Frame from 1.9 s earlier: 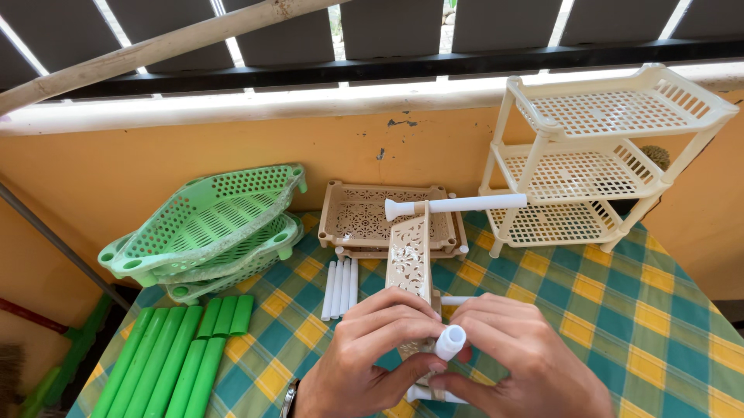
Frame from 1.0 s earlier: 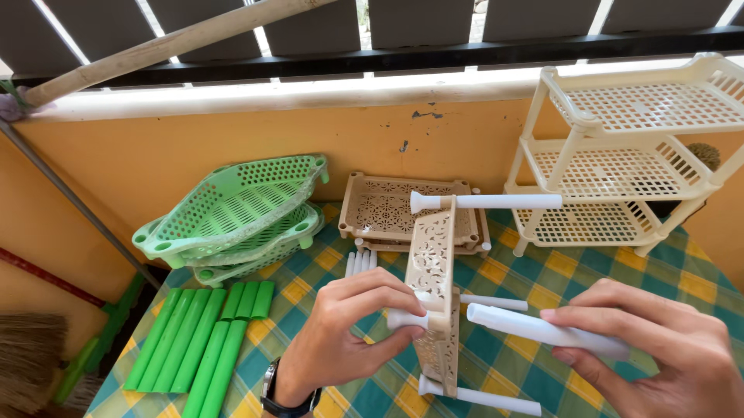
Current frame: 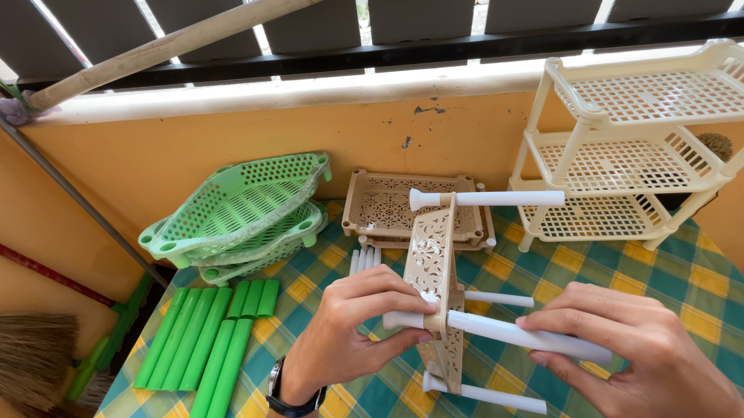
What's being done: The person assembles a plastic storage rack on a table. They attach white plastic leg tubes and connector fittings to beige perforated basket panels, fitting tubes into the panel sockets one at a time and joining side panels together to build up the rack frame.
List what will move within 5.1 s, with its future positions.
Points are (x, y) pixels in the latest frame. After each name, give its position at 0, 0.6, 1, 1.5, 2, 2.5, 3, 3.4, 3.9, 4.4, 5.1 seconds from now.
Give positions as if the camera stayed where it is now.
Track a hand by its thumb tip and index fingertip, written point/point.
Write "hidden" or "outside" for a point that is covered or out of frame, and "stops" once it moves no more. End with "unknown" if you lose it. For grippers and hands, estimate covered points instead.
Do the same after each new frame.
beige perforated basket with white legs: (434, 284) (437, 284) (440, 284) (441, 284) (446, 284) (422, 276) (425, 275) (426, 275) (418, 277) (402, 286) (405, 288)
white plastic leg tube: (529, 336) (530, 336) (532, 337) (530, 338) (529, 337) (518, 312) (525, 316) (530, 317) (511, 294) (420, 210) (394, 198)
left hand: (426, 340)/(433, 308) (435, 340)/(439, 312) (441, 340)/(443, 316) (447, 340)/(447, 317) (458, 338)/(455, 319) (429, 318)/(423, 294) (435, 321)/(429, 300) (439, 323)/(433, 301) (425, 305)/(416, 282) (368, 252)/(353, 235) (351, 250)/(344, 212)
right hand: (544, 363)/(530, 330) (541, 361)/(522, 328) (540, 361)/(525, 326) (538, 353)/(528, 324) (538, 344)/(530, 323) (548, 331)/(543, 291) (555, 330)/(554, 297) (556, 320)/(557, 312) (542, 308)/(541, 268) (516, 310)/(529, 276) (527, 293)/(534, 282)

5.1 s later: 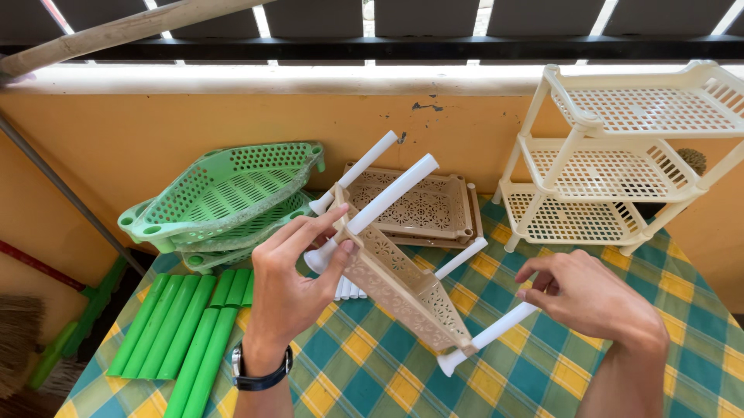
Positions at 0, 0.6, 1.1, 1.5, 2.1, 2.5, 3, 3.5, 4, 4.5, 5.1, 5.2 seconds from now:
beige perforated basket with white legs: (398, 284) (408, 301) (424, 334) (420, 340) stops
white plastic leg tube: (393, 194) (356, 263) (341, 367) (339, 392) stops
beige perforated basket: (413, 203) (413, 203) (413, 203) (413, 203) (413, 203) (413, 203) (422, 207) (425, 208) (425, 201) (425, 126) (551, 182) (597, 172)
left hand: (349, 244)/(345, 205) (337, 322)/(330, 292) (353, 402)/(343, 378) (354, 414)/(346, 396) (298, 317)/(301, 305) (345, 223)/(351, 217) (368, 201)/(374, 209) (371, 203)/(371, 203) (360, 185)/(359, 182) (349, 174)/(341, 171) (421, 370)/(400, 288) (395, 405)/(369, 284)
right hand: (516, 294)/(523, 283) (544, 303)/(544, 287) (539, 316)/(546, 301) (536, 333)/(525, 301) (552, 300)/(551, 258) (576, 297)/(576, 252) (581, 296)/(582, 253) (592, 287)/(598, 251) (591, 291)/(597, 254) (551, 292)/(558, 236) (569, 284)/(544, 257) (614, 279)/(588, 254)

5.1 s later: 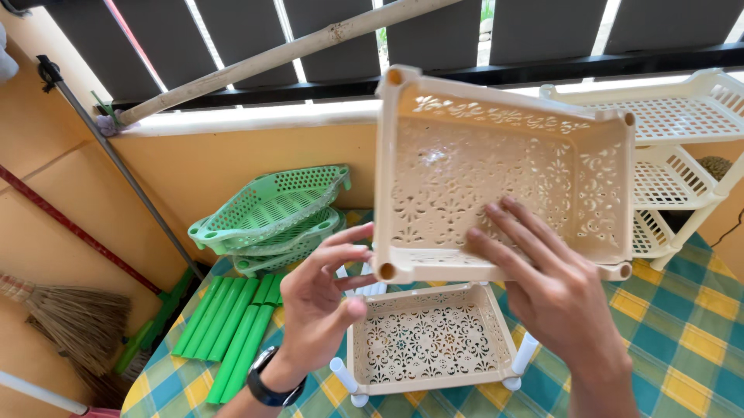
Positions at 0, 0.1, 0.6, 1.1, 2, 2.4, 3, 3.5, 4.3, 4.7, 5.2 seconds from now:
beige perforated basket with white legs: (427, 339) (427, 339) (427, 339) (426, 338) (365, 330) (360, 344) (337, 400) (328, 314) (335, 340) stops
white plastic leg tube: (343, 374) (343, 374) (343, 374) (343, 374) (328, 324) (426, 364) (433, 358) (450, 354) (423, 355) (417, 357) (413, 358)
beige perforated basket: (502, 180) (536, 169) (629, 143) (619, 146) (611, 145) (598, 143) (643, 143) (551, 271) (483, 314) (478, 319) (470, 323)
left hand: (359, 300)/(357, 250) (345, 330)/(342, 253) (329, 375)/(334, 326) (350, 334)/(351, 328) (299, 289)/(295, 293) (364, 285)/(343, 288) (390, 315)/(356, 290) outside/(387, 351) (439, 250)/(433, 223) (443, 243)/(446, 233) (445, 242)/(450, 229)
right hand: (504, 258)/(472, 231) (533, 249)/(500, 226) (602, 240)/(587, 216) (599, 240)/(585, 214) (601, 250)/(604, 222) (598, 257)/(615, 235) (570, 289)/(591, 280) (518, 375)/(529, 346) (461, 399)/(466, 372) (460, 414)/(480, 353) (505, 248)/(491, 220)

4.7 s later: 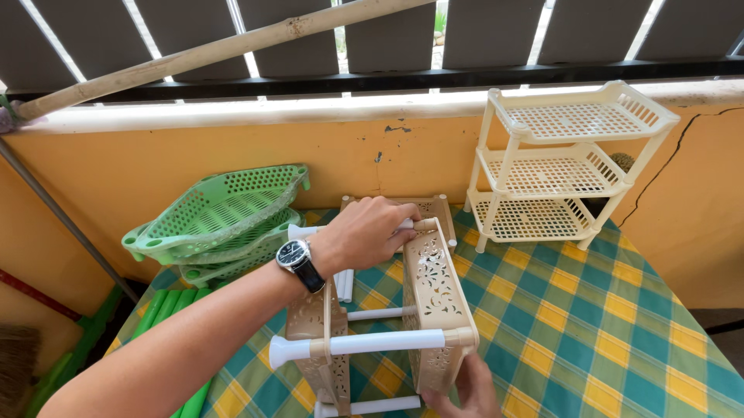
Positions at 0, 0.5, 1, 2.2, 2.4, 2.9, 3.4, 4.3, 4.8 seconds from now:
beige perforated basket with white legs: (316, 327) (321, 329) (322, 325) (334, 313) (334, 312) (332, 316) (336, 317) (327, 283) (325, 275)
white plastic leg tube: (387, 341) (383, 343) (378, 345) (364, 371) (364, 372) (366, 365) (376, 358) (392, 336) (376, 311)
beige perforated basket: (436, 302) (433, 303) (428, 301) (428, 306) (428, 306) (427, 303) (433, 302) (437, 293) (430, 281)
left hand: (412, 232)/(412, 223) (414, 231)/(416, 219) (410, 231)/(406, 223) (420, 234)/(389, 216) (421, 235)/(391, 216) (418, 235)/(394, 220) (421, 254)/(405, 232) (397, 348)/(410, 322) (395, 322)/(409, 297)
right hand: (430, 385)/(442, 331) (463, 233)/(449, 210) (432, 223)/(420, 217) (441, 231)/(404, 225) (442, 231)/(409, 229) (435, 227)/(405, 228) (438, 222)/(411, 213) (473, 343)/(446, 307) (460, 312)/(446, 287)

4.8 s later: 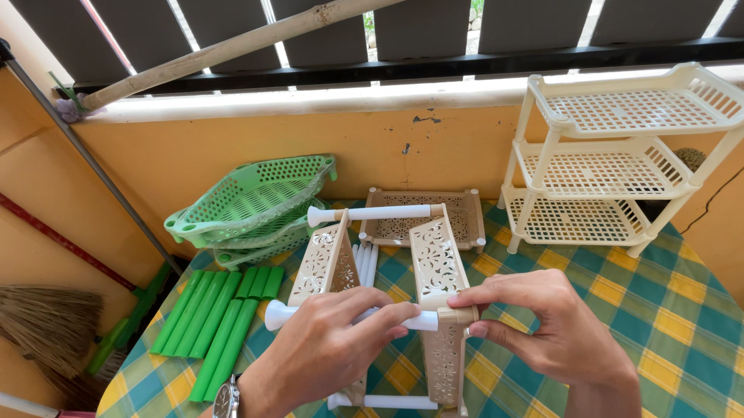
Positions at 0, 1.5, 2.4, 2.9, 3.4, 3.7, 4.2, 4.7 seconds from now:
beige perforated basket with white legs: (327, 279) (328, 274) (333, 277) (334, 277) (335, 284) (338, 302) (338, 302) (340, 308)
white plastic leg tube: (384, 317) (394, 310) (417, 323) (422, 326) (405, 333) (414, 335) (414, 335) (420, 340)
beige perforated basket: (439, 293) (437, 288) (441, 294) (440, 292) (445, 300) (447, 309) (455, 309) (459, 312)
left hand: (397, 335)/(411, 310) (406, 323)/(391, 313) (410, 334)/(400, 325) (409, 340)/(406, 330) (414, 351)/(421, 328) (365, 393)/(374, 396) outside/(322, 351) (361, 414)/(330, 348)
right hand: (470, 330)/(456, 302) (471, 322)/(435, 298) (479, 342)/(444, 314) (480, 343)/(446, 318) (485, 351)/(453, 324) (499, 364)/(460, 313) (466, 417)/(469, 357) outside/(431, 400)

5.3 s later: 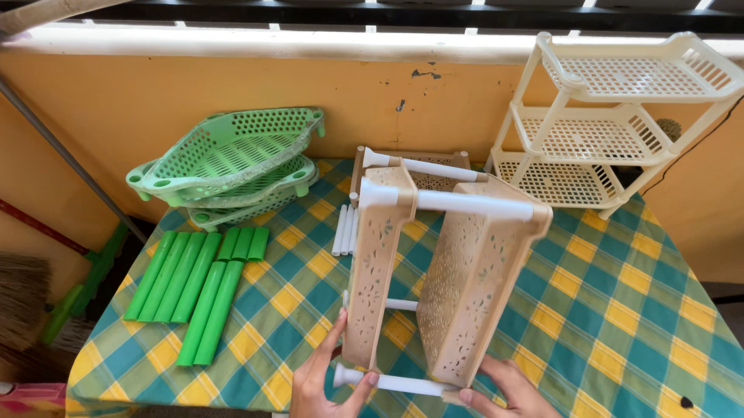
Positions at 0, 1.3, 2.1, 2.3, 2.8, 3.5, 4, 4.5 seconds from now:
beige perforated basket with white legs: (374, 267) (411, 265) (445, 262) (456, 262) (475, 264) (487, 260) stops
white plastic leg tube: (474, 204) (475, 194) (501, 199) (512, 198) (538, 200) (560, 202) (555, 199) (550, 198)
beige perforated basket: (477, 281) (484, 286) (495, 286) (499, 285) (508, 284) (513, 281) (512, 275) (512, 272)
left hand: (374, 371)/(340, 314) (399, 332)/(375, 284) (458, 375)/(489, 351) (453, 368)/(494, 347) (457, 351)/(495, 338) (478, 342)/(506, 327) (489, 338)/(510, 318) (495, 334)/(515, 312)
right hand: (463, 392)/(455, 357) (513, 347)/(486, 334) (519, 381)/(521, 361) (525, 376)/(526, 357) (533, 366)/(535, 348) (532, 351)/(534, 337) (533, 339)/(533, 323) (533, 331)/(534, 316)

